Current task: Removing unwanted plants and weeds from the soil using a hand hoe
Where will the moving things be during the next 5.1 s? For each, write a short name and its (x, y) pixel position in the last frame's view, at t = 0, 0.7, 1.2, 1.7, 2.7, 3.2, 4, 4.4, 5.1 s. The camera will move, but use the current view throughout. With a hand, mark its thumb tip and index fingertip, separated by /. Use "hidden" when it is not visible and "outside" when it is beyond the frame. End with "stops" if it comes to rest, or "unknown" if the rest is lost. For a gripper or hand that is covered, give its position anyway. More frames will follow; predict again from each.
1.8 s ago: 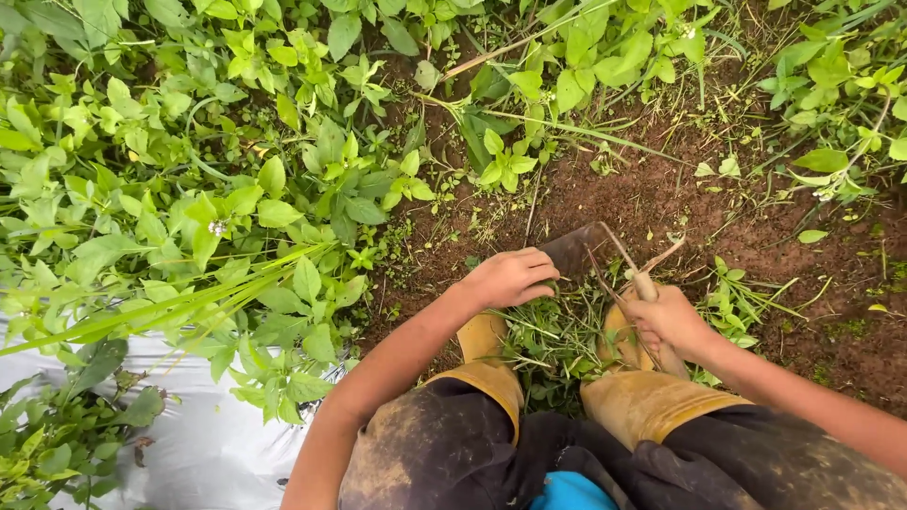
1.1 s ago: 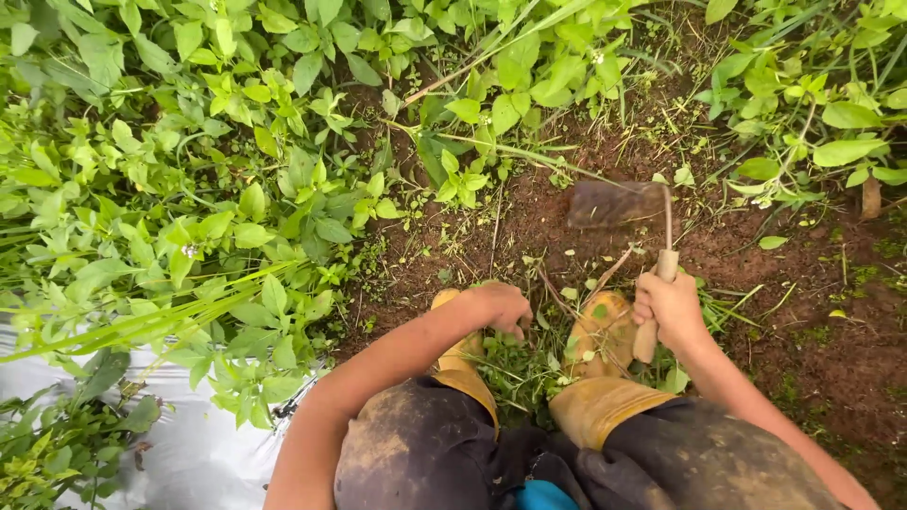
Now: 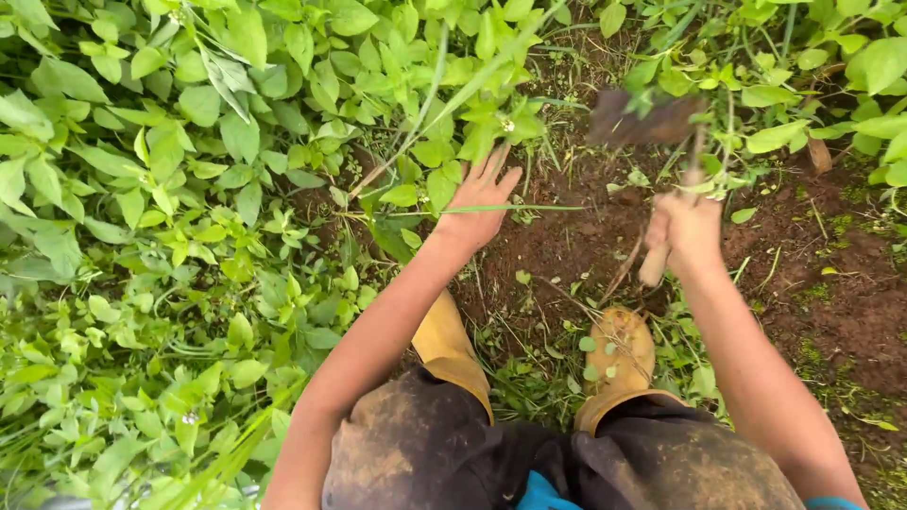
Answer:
hand hoe with wooden handle: (692, 159) (676, 153) (655, 131) (618, 179) (726, 104) (749, 118) (686, 171) outside (858, 64)
left hand: (503, 205)/(511, 175) (548, 224)/(556, 199) (548, 210)/(556, 190) (556, 218)/(557, 201) (547, 248)/(532, 253) (546, 244)/(537, 256) (560, 227)/(551, 211) (603, 187)/(606, 159) (683, 174)/(710, 146)
right hand: (660, 198)/(665, 210) (626, 190)/(634, 198) (610, 182)/(613, 183) (608, 235)/(616, 233) (669, 150)/(693, 151) (677, 171)/(683, 171) (655, 218)/(659, 223) (820, 90)/(845, 83) (789, 112)/(797, 116)

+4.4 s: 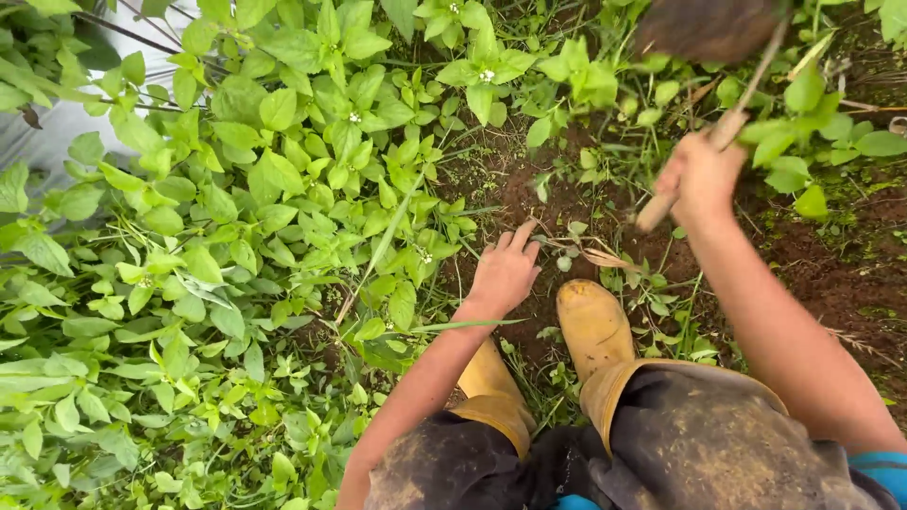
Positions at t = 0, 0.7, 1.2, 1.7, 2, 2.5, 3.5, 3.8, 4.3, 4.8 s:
hand hoe with wooden handle: (740, 96) (703, 114) (692, 157) (657, 214) (730, 182) (652, 239) (699, 230) (596, 200) (549, 237) (475, 171)
left hand: (536, 269)/(530, 245) (597, 242)/(608, 215) (597, 248)/(608, 225) (583, 267)/(586, 249) (578, 275)/(583, 255) (574, 281)/(577, 264) (564, 297)/(568, 277) (548, 300)/(548, 291) (503, 288)/(507, 265) (418, 269)/(425, 235)
right hand: (677, 149)/(691, 143) (665, 165)/(670, 170) (650, 205)/(650, 214) (644, 260)/(645, 265) (682, 224)/(688, 232) (633, 286)/(633, 292) (662, 273)/(666, 283) (583, 246)/(588, 253) (555, 272)/(562, 275) (473, 203)/(485, 215)

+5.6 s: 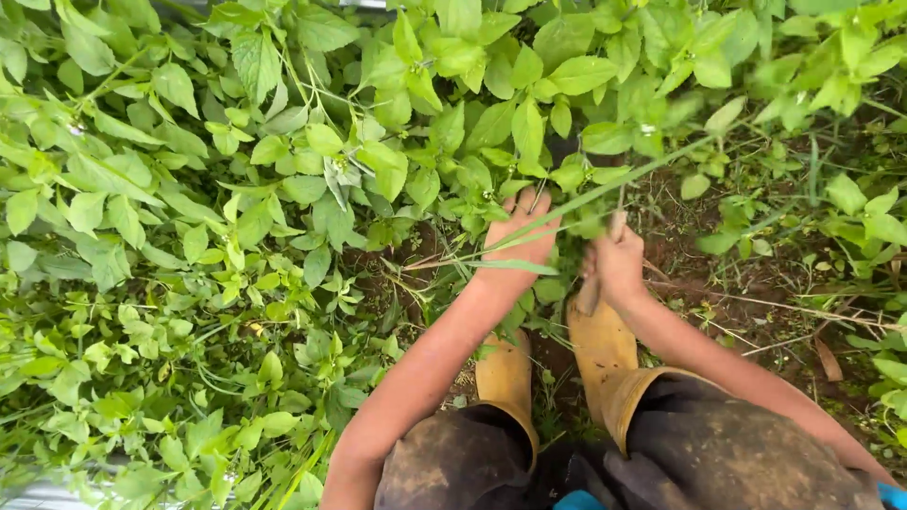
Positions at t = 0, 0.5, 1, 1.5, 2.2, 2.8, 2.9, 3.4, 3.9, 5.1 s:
hand hoe with wooden handle: (619, 210) (616, 220) (638, 235) (590, 244) (678, 210) (655, 222) (601, 267) (826, 156) (805, 100) (777, 67)
bunch of leafy weeds: (517, 191) (505, 220) (508, 233) (513, 245) (489, 263) (488, 257) (487, 252) (584, 143) (510, 76) (524, 110)
left hand: (544, 245)/(551, 216) (537, 254)/(549, 237) (534, 267)/(542, 257) (524, 273)/(530, 265) (523, 296)/(522, 301) (527, 304)/(525, 314) (532, 301)/(528, 307) (590, 183)/(597, 192) (535, 124)/(561, 65) (522, 171)/(523, 165)
right hand: (593, 236)/(597, 239) (590, 249)/(593, 259) (605, 267)/(608, 274) (569, 286)/(569, 295) (636, 239)/(637, 245) (619, 253)/(620, 260) (591, 306)/(597, 311) (752, 189)/(770, 199) (727, 149)/(746, 152) (680, 106)/(689, 112)

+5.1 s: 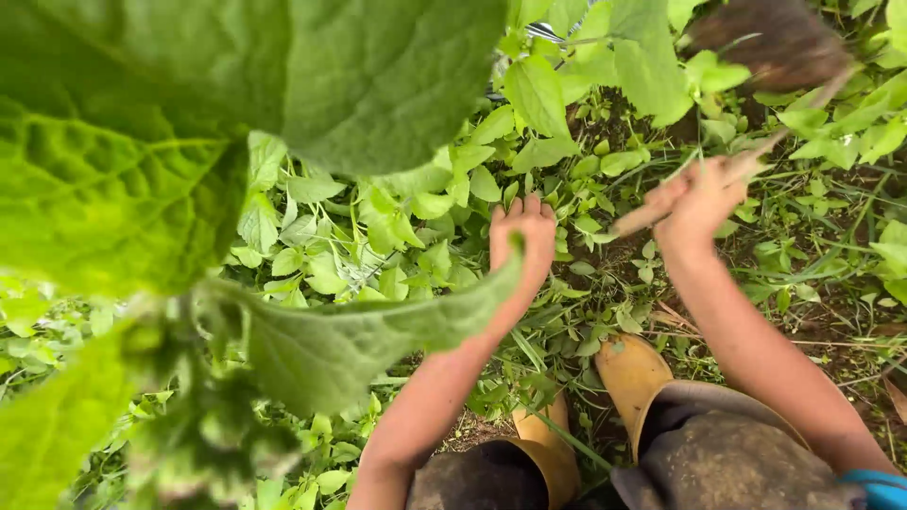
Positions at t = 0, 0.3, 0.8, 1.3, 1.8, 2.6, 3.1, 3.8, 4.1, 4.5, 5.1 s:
hand hoe with wooden handle: (777, 135) (687, 181) (649, 230) (750, 93) (620, 95) (633, 86) (595, 123) (587, 107) (530, 132) (535, 151) (588, 186)
bunch of leafy weeds: (517, 184) (527, 199) (528, 159) (439, 169) (470, 202) (489, 207) (500, 229) (475, 230) (480, 233) (483, 244) (510, 262)
left hand: (523, 241)/(524, 234) (530, 251)/(528, 255) (557, 201)/(578, 177) (463, 179)/(464, 150) (517, 223)/(496, 192) (526, 230)/(500, 200) (522, 260)/(502, 230) (479, 236)/(449, 205) (474, 228)/(445, 217) (483, 240)/(458, 227) (505, 293)/(485, 269)
right hand: (676, 175)/(685, 183) (641, 219)/(644, 219) (614, 264)/(619, 269) (655, 145)/(670, 176) (597, 152)/(609, 173) (568, 159)/(579, 183) (571, 187)/(568, 198) (560, 175)/(564, 194) (535, 185)/(536, 197) (541, 202)/(546, 214) (567, 234)/(574, 236)

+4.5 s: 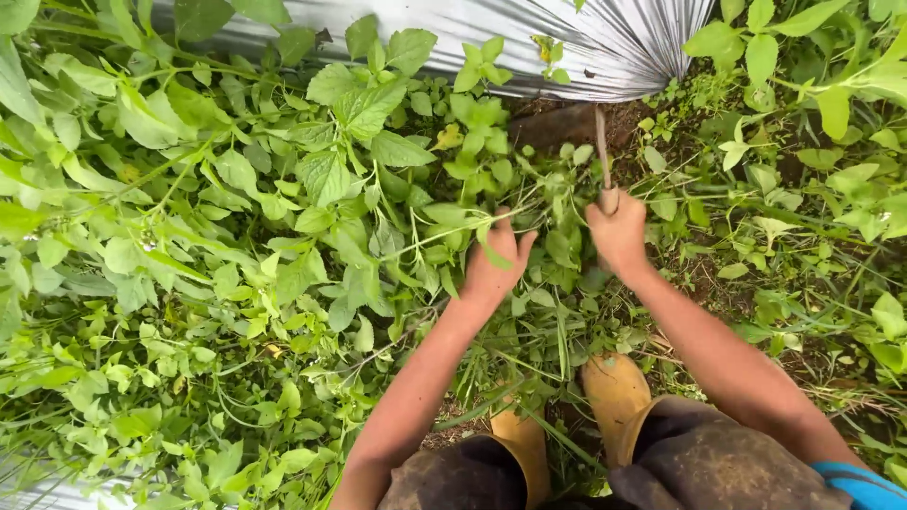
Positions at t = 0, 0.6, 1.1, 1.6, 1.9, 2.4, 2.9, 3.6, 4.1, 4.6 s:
hand hoe with wooden handle: (602, 159) (654, 206) (646, 248) (640, 219) (588, 213) (587, 206) (577, 206) (554, 222) (630, 218) (675, 223)
bunch of leafy weeds: (531, 241) (537, 262) (542, 273) (533, 275) (519, 293) (525, 301) (522, 307) (525, 331) (535, 328) (546, 343)
left hand: (535, 237)/(506, 218) (525, 291)/(511, 264) (513, 302)/(509, 275) (514, 315)/(515, 293) (501, 315)/(501, 305) (513, 310)/(510, 288) (508, 332)/(504, 297) (556, 378)/(528, 311) (539, 322)/(526, 285) (554, 374)/(540, 333)
right hand: (593, 210)/(598, 223) (619, 248)/(628, 252) (615, 289)/(620, 296) (606, 260)/(608, 266) (563, 259)/(568, 264) (569, 252)/(574, 259) (570, 250)/(573, 254) (555, 263)/(555, 271) (610, 262)/(610, 262) (638, 263)/(638, 265)

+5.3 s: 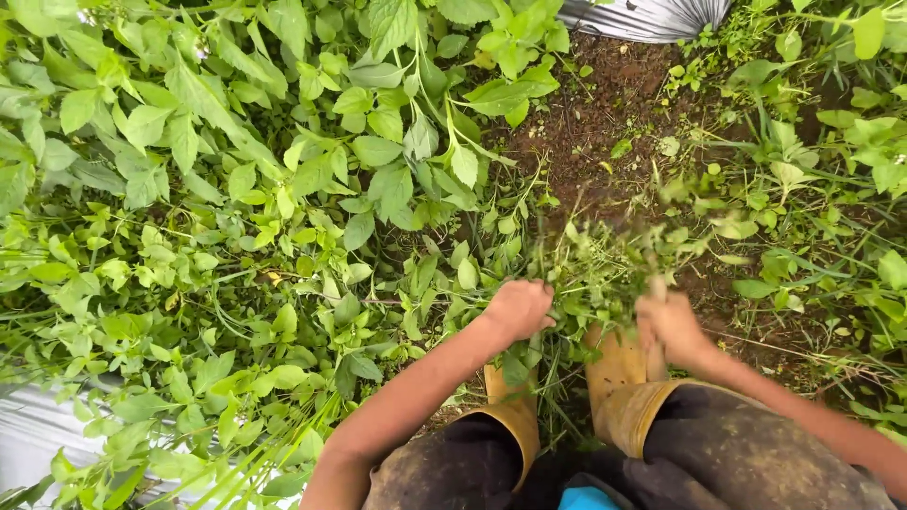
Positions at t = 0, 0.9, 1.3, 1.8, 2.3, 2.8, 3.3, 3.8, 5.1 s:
hand hoe with wooden handle: (653, 269) (712, 136) (611, 198) (622, 256) (681, 292) (730, 301) (653, 187) (564, 207) (560, 340)
bunch of leafy weeds: (567, 283) (558, 303) (546, 299) (555, 317) (576, 321) (582, 329) (543, 333) (541, 340) (514, 385)
left hand: (548, 328)/(539, 295) (532, 329)/(520, 331) (523, 321)/(530, 317) (529, 331)/(542, 309) (544, 337)/(561, 297) (531, 365)/(530, 340) (509, 358)/(512, 320) (507, 372)/(518, 342) (474, 436)/(471, 419)
right hand: (643, 310)/(642, 319) (660, 173)/(668, 179) (599, 234)/(596, 237) (614, 293)/(613, 300) (662, 321)/(662, 330) (698, 338)/(707, 339) (636, 233)/(636, 237) (561, 247)/(560, 267) (562, 371)/(569, 369)

